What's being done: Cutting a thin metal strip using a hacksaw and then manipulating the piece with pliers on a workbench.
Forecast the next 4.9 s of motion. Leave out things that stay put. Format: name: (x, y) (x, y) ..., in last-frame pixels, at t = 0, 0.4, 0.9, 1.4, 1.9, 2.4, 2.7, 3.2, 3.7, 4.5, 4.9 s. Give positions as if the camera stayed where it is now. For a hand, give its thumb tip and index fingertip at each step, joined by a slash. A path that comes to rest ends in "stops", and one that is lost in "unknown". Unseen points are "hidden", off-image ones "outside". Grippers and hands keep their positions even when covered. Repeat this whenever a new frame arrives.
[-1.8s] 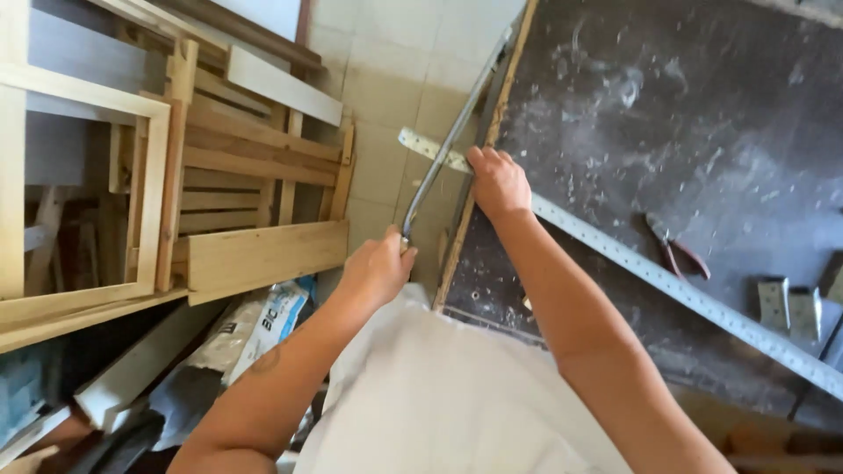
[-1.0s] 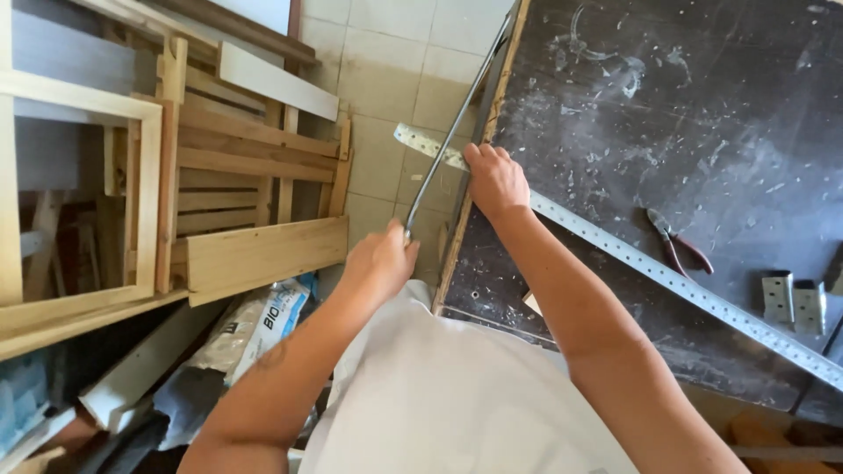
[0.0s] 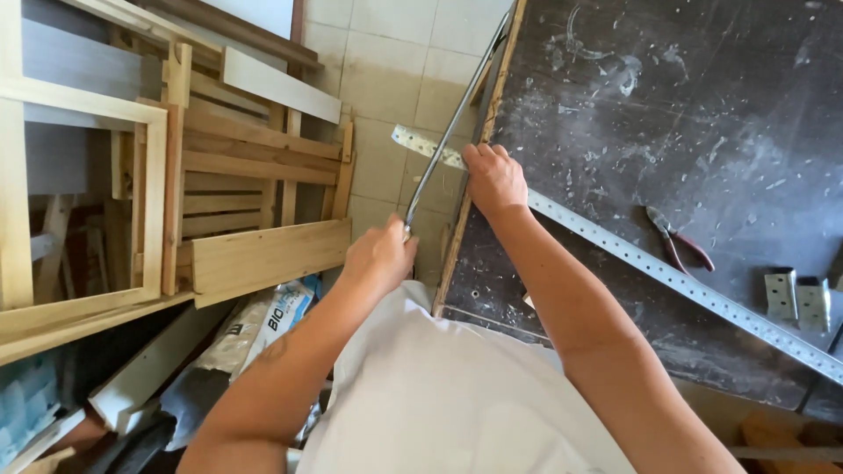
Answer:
hacksaw: (452, 128) (448, 131) (452, 128) (440, 147) (441, 143) (439, 147) (442, 145) (445, 128) (436, 150) (433, 140) (443, 129)
long perforated metal strip: (619, 248) (616, 248) (613, 249) (600, 257) (586, 265) (589, 238) (554, 217) (547, 212) stops
left hand: (416, 241)/(398, 238) (416, 244)/(397, 242) (418, 236)/(400, 232) (405, 254)/(388, 252) (405, 246)/(394, 251) (408, 246)/(386, 250) (416, 238)/(393, 252) (423, 223)/(401, 233) (407, 257)/(380, 257) (415, 241)/(390, 253) (426, 217)/(403, 227)
right hand: (477, 168)/(475, 167) (476, 171)/(472, 169) (474, 174)/(471, 170) (437, 199)/(458, 168) (436, 177)/(457, 169) (440, 195)/(464, 175) stops

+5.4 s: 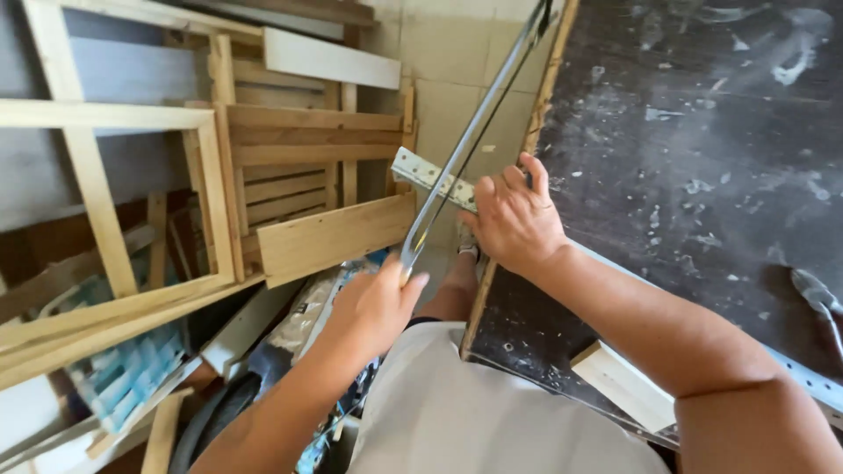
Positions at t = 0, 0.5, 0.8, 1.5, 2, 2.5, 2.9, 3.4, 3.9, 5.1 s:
hacksaw: (468, 141) (453, 161) (462, 155) (464, 143) (458, 152) (479, 126) (486, 119) (472, 137) stops
left hand: (424, 280)/(402, 282) (414, 304)/(387, 316) (413, 293)/(387, 313) (428, 270)/(405, 277) (413, 288)/(390, 321) (438, 236)/(420, 261) (443, 234)/(420, 253) (425, 271)/(399, 291) (429, 265)/(401, 288) (431, 254)/(408, 271)

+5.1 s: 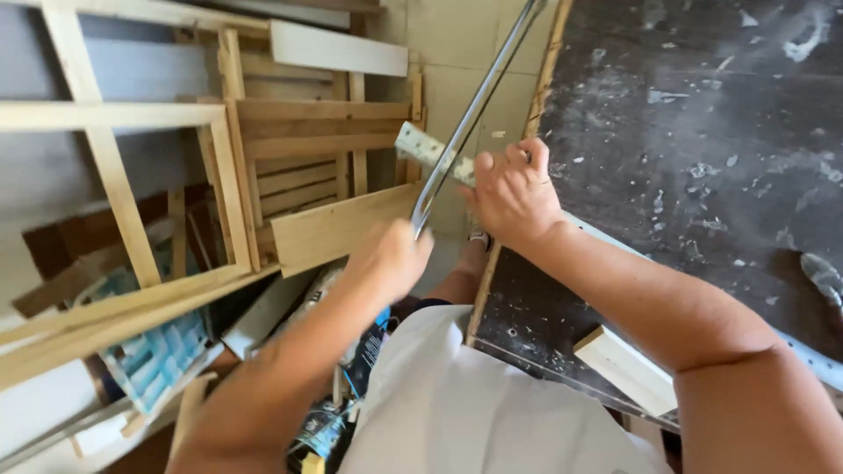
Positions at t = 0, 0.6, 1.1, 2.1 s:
hacksaw: (470, 120) (468, 126) (453, 137) (476, 101)
left hand: (433, 235)/(411, 253) (422, 260)/(403, 278) (406, 279)/(392, 306) (433, 225)/(415, 236)

